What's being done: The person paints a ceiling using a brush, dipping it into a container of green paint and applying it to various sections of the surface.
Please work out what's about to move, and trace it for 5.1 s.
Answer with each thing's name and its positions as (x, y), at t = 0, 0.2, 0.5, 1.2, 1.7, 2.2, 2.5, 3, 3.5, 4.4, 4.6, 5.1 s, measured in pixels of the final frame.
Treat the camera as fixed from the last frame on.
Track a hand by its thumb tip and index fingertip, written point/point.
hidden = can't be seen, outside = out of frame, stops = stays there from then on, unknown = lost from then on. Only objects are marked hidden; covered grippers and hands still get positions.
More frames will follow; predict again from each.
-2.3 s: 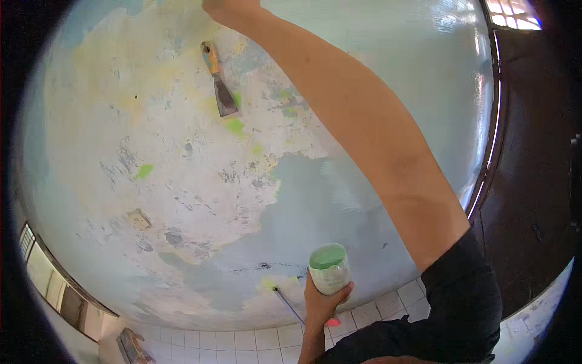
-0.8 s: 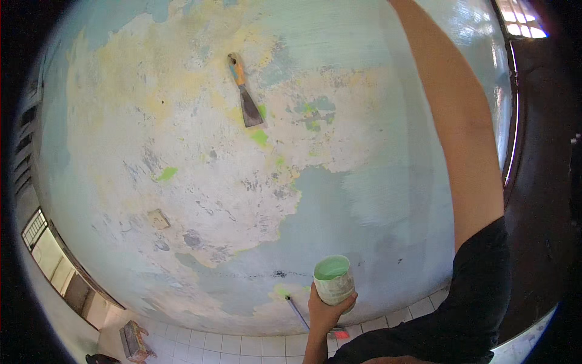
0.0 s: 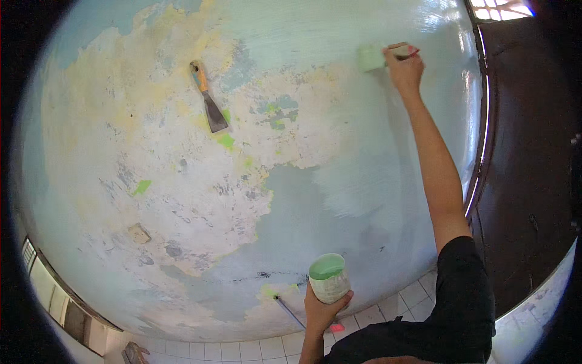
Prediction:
white plastic cup of green paint: (329, 278) (330, 280) (334, 280) (343, 283) (347, 282) (344, 286) (345, 284) (337, 292) (344, 288) (331, 295) (329, 297) (334, 299)
paintbrush with red-tipped handle: (386, 55) (372, 47) (248, 88) (382, 50) (305, 56) (311, 83) (270, 98) (338, 88) (348, 88) (363, 91) (378, 96) (302, 124)
left hand: (350, 293)/(325, 278) (353, 295)/(329, 279) (356, 295)/(332, 278) (366, 298)/(341, 281) (368, 299)/(344, 280) (367, 302)/(343, 283) (368, 300)/(343, 282) (361, 307)/(335, 290) (367, 302)/(341, 284) (356, 308)/(329, 294) (353, 310)/(325, 296) (357, 312)/(330, 298)
right hand: (385, 48)/(390, 50) (364, 46)/(368, 50) (242, 89)/(248, 89) (378, 47)/(379, 49) (307, 51)/(310, 51) (307, 82)/(313, 82) (270, 99)/(272, 103) (329, 88)/(334, 85) (351, 83)/(353, 86) (366, 89)/(369, 91) (372, 98)/(373, 94) (307, 122)/(308, 122)

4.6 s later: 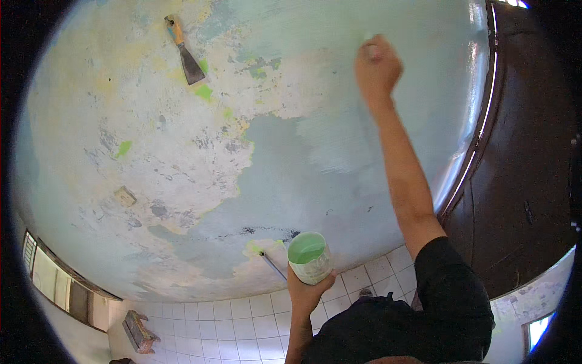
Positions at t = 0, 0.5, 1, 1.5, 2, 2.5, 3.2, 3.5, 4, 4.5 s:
white plastic cup of green paint: (310, 258) (315, 259) (303, 275) (307, 290) (325, 274) (311, 273) (300, 289) stops
paintbrush with red-tipped handle: (372, 47) (286, 72) (279, 122) (306, 227) (345, 234) (325, 213) (289, 277) (285, 282) (284, 277) (285, 276)
left hand: (335, 274)/(307, 255) (338, 276)/(312, 258) (326, 287)/(297, 273) (325, 300)/(293, 288) (346, 280)/(311, 275) (328, 279)/(294, 273) (318, 289)/(284, 282) (318, 292)/(284, 283) (317, 289)/(285, 281) (317, 286)/(285, 279)
right hand: (365, 49)/(366, 45) (291, 70)/(291, 71) (278, 132)/(277, 120) (303, 227)/(307, 221) (342, 234)/(344, 232) (330, 206)/(330, 200) (295, 279)/(288, 271) (288, 284)/(287, 277) (290, 278)/(287, 269) (290, 280)/(286, 272)

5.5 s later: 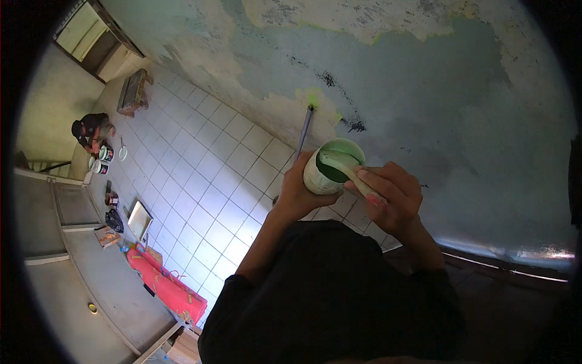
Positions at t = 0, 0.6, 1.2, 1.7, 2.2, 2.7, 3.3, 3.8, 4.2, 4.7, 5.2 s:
white plastic cup of green paint: (333, 167) (337, 167) (349, 165) (366, 163) (364, 162) (351, 151) (338, 139) (352, 142) (347, 141) (342, 142) (341, 142)
paintbrush with red-tipped handle: (351, 174) (368, 150) (394, 149) (416, 153) (408, 165) (457, 152) (498, 44) (561, 161) (494, 34) (546, 179) (417, 12)
left hand: (340, 193)/(324, 155) (342, 195)/(331, 152) (352, 195)/(347, 152) (362, 193)/(361, 150) (357, 192)/(363, 156) (341, 182)/(348, 146) (335, 171)/(340, 136) (348, 174)/(353, 141) (344, 173)/(349, 142) (340, 172)/(345, 142) (340, 173)/(343, 142)
right hand: (354, 185)/(362, 172) (373, 153)/(382, 149) (394, 150)/(404, 146) (437, 146)/(430, 153) (419, 165)/(414, 166) (464, 160)/(464, 151) (494, 48)/(507, 37) (563, 162)/(565, 164) (476, 34)/(498, 22) (548, 174)/(550, 174) (406, 10)/outside

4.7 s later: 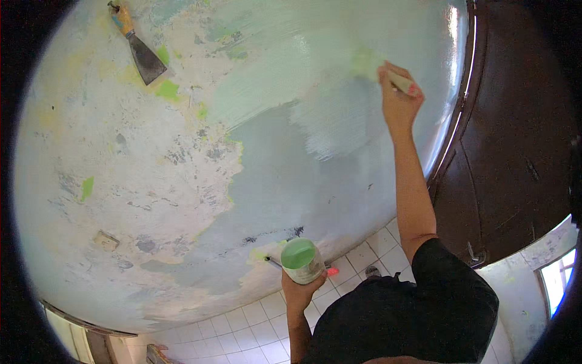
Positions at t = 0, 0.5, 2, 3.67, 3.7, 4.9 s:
white plastic cup of green paint: (302, 260) (302, 260) (292, 277) (278, 289) stops
paintbrush with red-tipped handle: (386, 74) (219, 175) (234, 165) (271, 178) (257, 186) (335, 162)
left hand: (324, 272)/(304, 257) (325, 273)/(303, 258) (317, 285)/(294, 271) (305, 293)/(283, 282) stops
right hand: (381, 70)/(382, 67) (215, 182)/(207, 171) (233, 180)/(222, 171) (274, 180)/(273, 174) (252, 194)/(252, 188) (336, 166)/(333, 162)

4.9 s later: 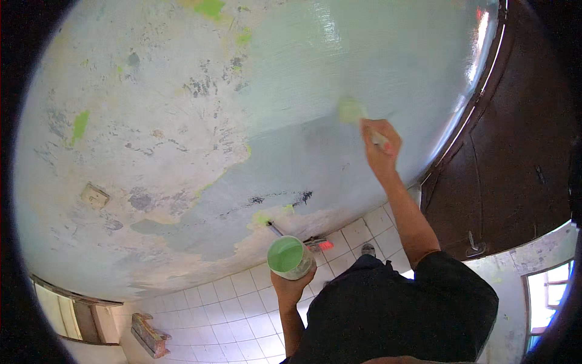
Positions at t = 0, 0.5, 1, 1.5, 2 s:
white plastic cup of green paint: (290, 258) (284, 263) (284, 264) (284, 265) (284, 271)
paintbrush with red-tipped handle: (365, 125) (246, 187) (355, 131) (312, 148) (238, 185)
left hand: (318, 267)/(292, 250) (311, 270)/(288, 255) (311, 272)/(288, 257) (312, 271)/(287, 256) (312, 276)/(289, 264)
right hand: (365, 129)/(364, 124) (244, 195)/(241, 193) (351, 137)/(352, 135) (312, 154)/(309, 148) (237, 203)/(232, 194)

